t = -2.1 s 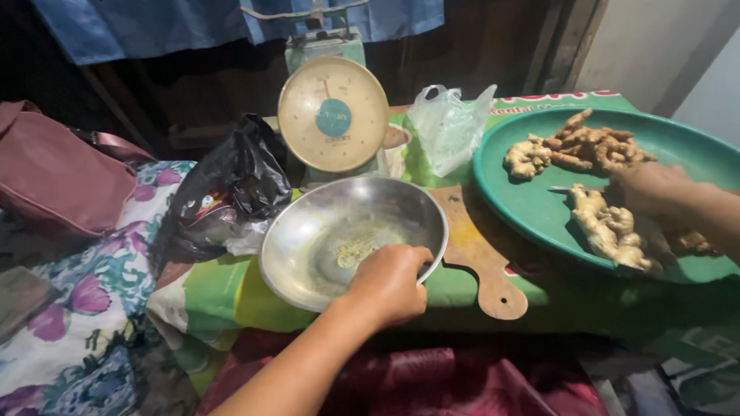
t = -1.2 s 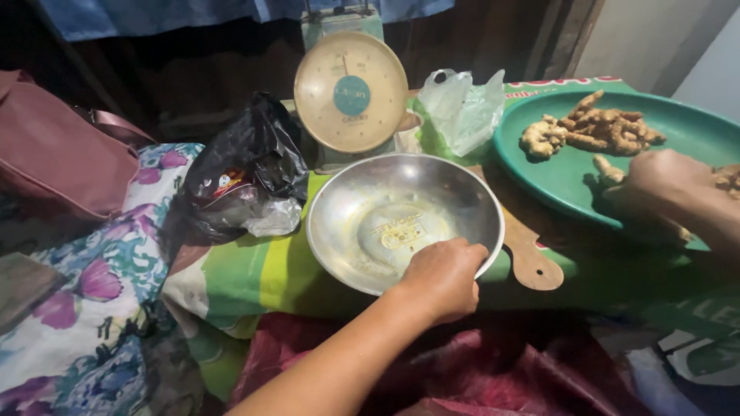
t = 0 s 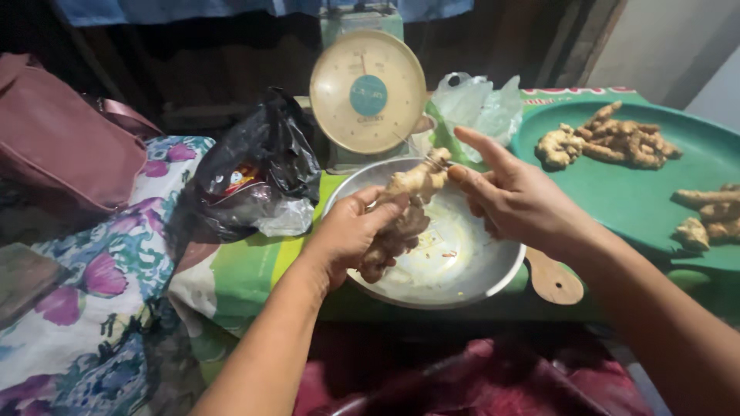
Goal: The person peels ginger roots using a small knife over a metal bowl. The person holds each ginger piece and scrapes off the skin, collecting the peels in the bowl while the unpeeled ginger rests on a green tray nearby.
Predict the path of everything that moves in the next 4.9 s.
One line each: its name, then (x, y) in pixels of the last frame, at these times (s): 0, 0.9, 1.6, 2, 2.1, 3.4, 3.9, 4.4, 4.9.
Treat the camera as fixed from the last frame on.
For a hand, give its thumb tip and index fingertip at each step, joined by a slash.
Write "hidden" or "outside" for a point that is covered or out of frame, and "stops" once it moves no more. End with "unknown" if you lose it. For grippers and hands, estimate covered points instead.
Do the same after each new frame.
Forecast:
small kitchen knife: (457, 170) (448, 192) (444, 183) (444, 180) (417, 183) (393, 201) (420, 189) (445, 179) (530, 219)
wooden paddle cutting board: (546, 268) (546, 268) (546, 268) (546, 268) (546, 268) (546, 268) (546, 268) (546, 268) (522, 238)
knobby ginger root: (399, 214) (431, 226) (385, 224) (381, 226) (384, 225) (396, 211) (416, 210) (378, 225) (383, 230)
left hand: (403, 201)/(410, 196) (449, 240)/(436, 224) (374, 200)/(388, 198) (379, 200)/(393, 200) (382, 199)/(398, 200) (398, 225)/(387, 213) (422, 216)/(408, 208) (383, 199)/(388, 203) (387, 206)/(391, 206)
right hand: (460, 175)/(457, 138) (457, 191)/(462, 203) (432, 156)/(429, 173) (431, 170)/(421, 157) (428, 184)/(421, 164) (396, 197)/(404, 190) (394, 175)/(407, 193) (424, 178)/(441, 178) (515, 264)/(534, 238)

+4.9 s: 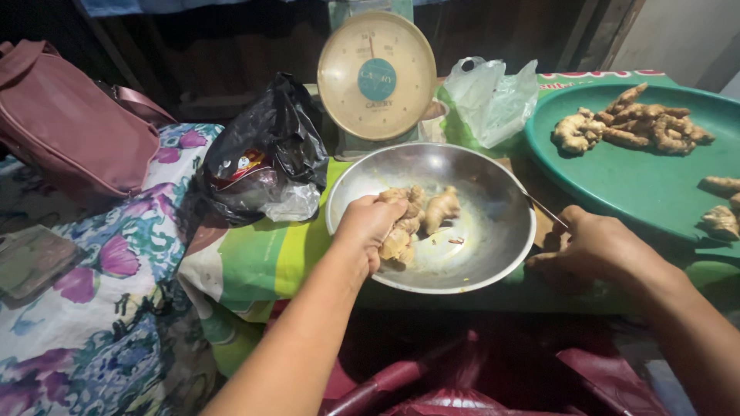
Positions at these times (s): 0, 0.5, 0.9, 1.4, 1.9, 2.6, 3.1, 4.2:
small kitchen knife: (555, 218) (604, 257) (611, 234) (623, 196) (444, 214) (466, 219) (466, 230) (452, 225)
wooden paddle cutting board: (548, 237) (571, 258) (651, 271) (490, 200) (409, 238) (434, 244) stops
knobby ginger root: (400, 224) (403, 226) (393, 220) (348, 181) (354, 184) (411, 191) stops
left hand: (405, 199)/(409, 200) (408, 201)/(409, 201) (396, 196)/(400, 195) (345, 154)/(344, 157) (351, 179)/(354, 167) (401, 176)/(407, 182) (415, 226)/(390, 192) (409, 216)/(387, 198)
right hand: (537, 264)/(558, 239) (603, 313)/(610, 278) (638, 324)/(646, 294) (573, 267)/(584, 242) (422, 265)/(444, 249) (461, 206)/(457, 205) (489, 260)/(464, 209) (504, 267)/(455, 207)

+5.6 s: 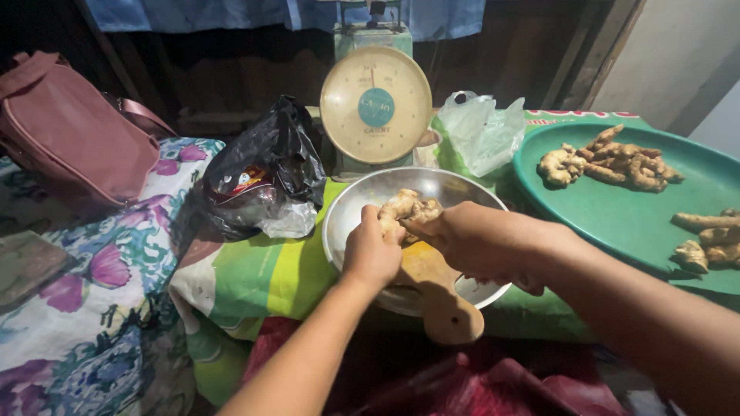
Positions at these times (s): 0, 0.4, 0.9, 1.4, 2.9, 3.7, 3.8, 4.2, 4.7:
small kitchen knife: (419, 235) (420, 250) (490, 223) (439, 236) (415, 242) (441, 212) (442, 218) (437, 231) (451, 221)
knobby ginger root: (409, 214) (407, 210) (391, 210) (412, 221) (407, 225) (413, 226) (415, 227) (408, 228) (414, 227)
left hand: (400, 231)/(380, 221) (398, 225)/(381, 213) (381, 214)/(380, 212) (409, 240)/(382, 219) (402, 248)/(389, 239) (409, 232)/(400, 220) (416, 235)/(401, 224) (413, 236)/(404, 222) (418, 238)/(415, 214)
right hand: (447, 258)/(413, 245) (457, 278)/(410, 248) (491, 243)/(484, 221) (456, 275)/(441, 226) (440, 262)/(416, 237) (463, 251)/(450, 213) (458, 250)/(443, 211) (461, 267)/(442, 226) (463, 247)/(455, 214)

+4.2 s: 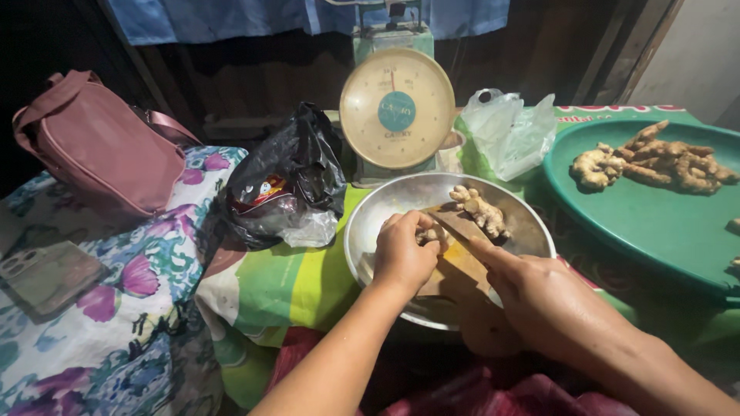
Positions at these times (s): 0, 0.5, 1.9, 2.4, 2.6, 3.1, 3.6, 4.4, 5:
small kitchen knife: (465, 243) (480, 231) (466, 242) (463, 248) (462, 244) (479, 233) (468, 239) (469, 242) (473, 245)
left hand: (439, 244)/(428, 229) (444, 246)/(440, 220) (446, 247)/(436, 227) (446, 247)/(439, 229) (441, 254)/(438, 228) (434, 235)/(428, 225) (434, 236)/(431, 224) (437, 234)/(430, 227) (441, 238)/(431, 231)
right hand: (492, 283)/(471, 236) (495, 261)/(485, 223) (494, 279)/(475, 241) (483, 274)/(478, 241) (489, 268)/(474, 245) (504, 260)/(489, 231) (488, 269)/(469, 234) (487, 269)/(472, 234) (488, 293)/(475, 240)

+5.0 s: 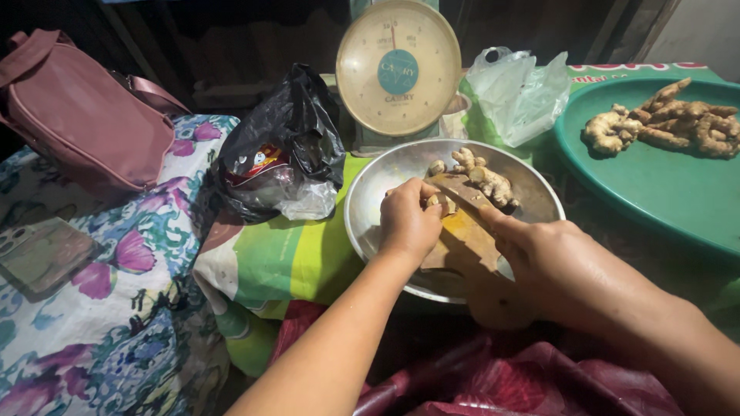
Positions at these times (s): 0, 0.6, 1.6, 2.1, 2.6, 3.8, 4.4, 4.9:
small kitchen knife: (475, 211) (473, 212) (462, 222) (507, 207) (507, 212) (469, 221) (530, 189) (536, 192)
wooden paddle cutting board: (468, 240) (468, 240) (468, 240) (468, 240) (465, 229) (407, 215) (425, 232) (445, 257)
knobby ginger root: (442, 205) (442, 206) (434, 200) (439, 198) (467, 180) stops
left hand: (441, 206)/(431, 199) (439, 209)/(433, 202) (437, 204)/(431, 203) (447, 211)/(441, 195) (427, 231)/(401, 204) (375, 171)/(367, 136) (396, 214)/(388, 190) (478, 210)/(460, 192)
right hand: (491, 261)/(478, 206) (494, 260)/(484, 217) (491, 257)/(470, 217) (522, 233)/(514, 210) (507, 242)/(521, 229) (492, 246)/(478, 219) (532, 207)/(538, 201) (538, 211)/(542, 208)

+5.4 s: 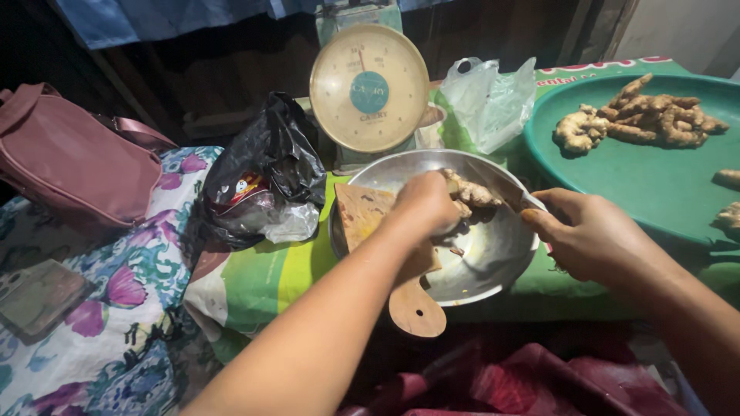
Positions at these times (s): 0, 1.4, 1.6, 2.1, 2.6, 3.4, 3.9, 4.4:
small kitchen knife: (517, 196) (467, 250) (472, 254) (458, 142) (405, 221) (408, 222) (410, 221) (416, 226)
tapered ginger piece: (458, 209) (399, 186) (405, 190) (408, 186) (404, 192) (407, 200) stops
left hand: (453, 214)/(441, 196) (395, 182)/(411, 185) (399, 181)/(417, 184) (409, 179)/(409, 166) (384, 162)/(402, 174) (387, 177)/(412, 192) (392, 184)/(415, 190) (390, 177)/(404, 186)
right hand: (519, 213)/(524, 211) (474, 277)/(468, 265) (476, 273)/(474, 255) (478, 183)/(468, 158) (426, 251)/(421, 215) (430, 256)/(421, 218) (421, 249)/(422, 224) (429, 245)/(419, 225)

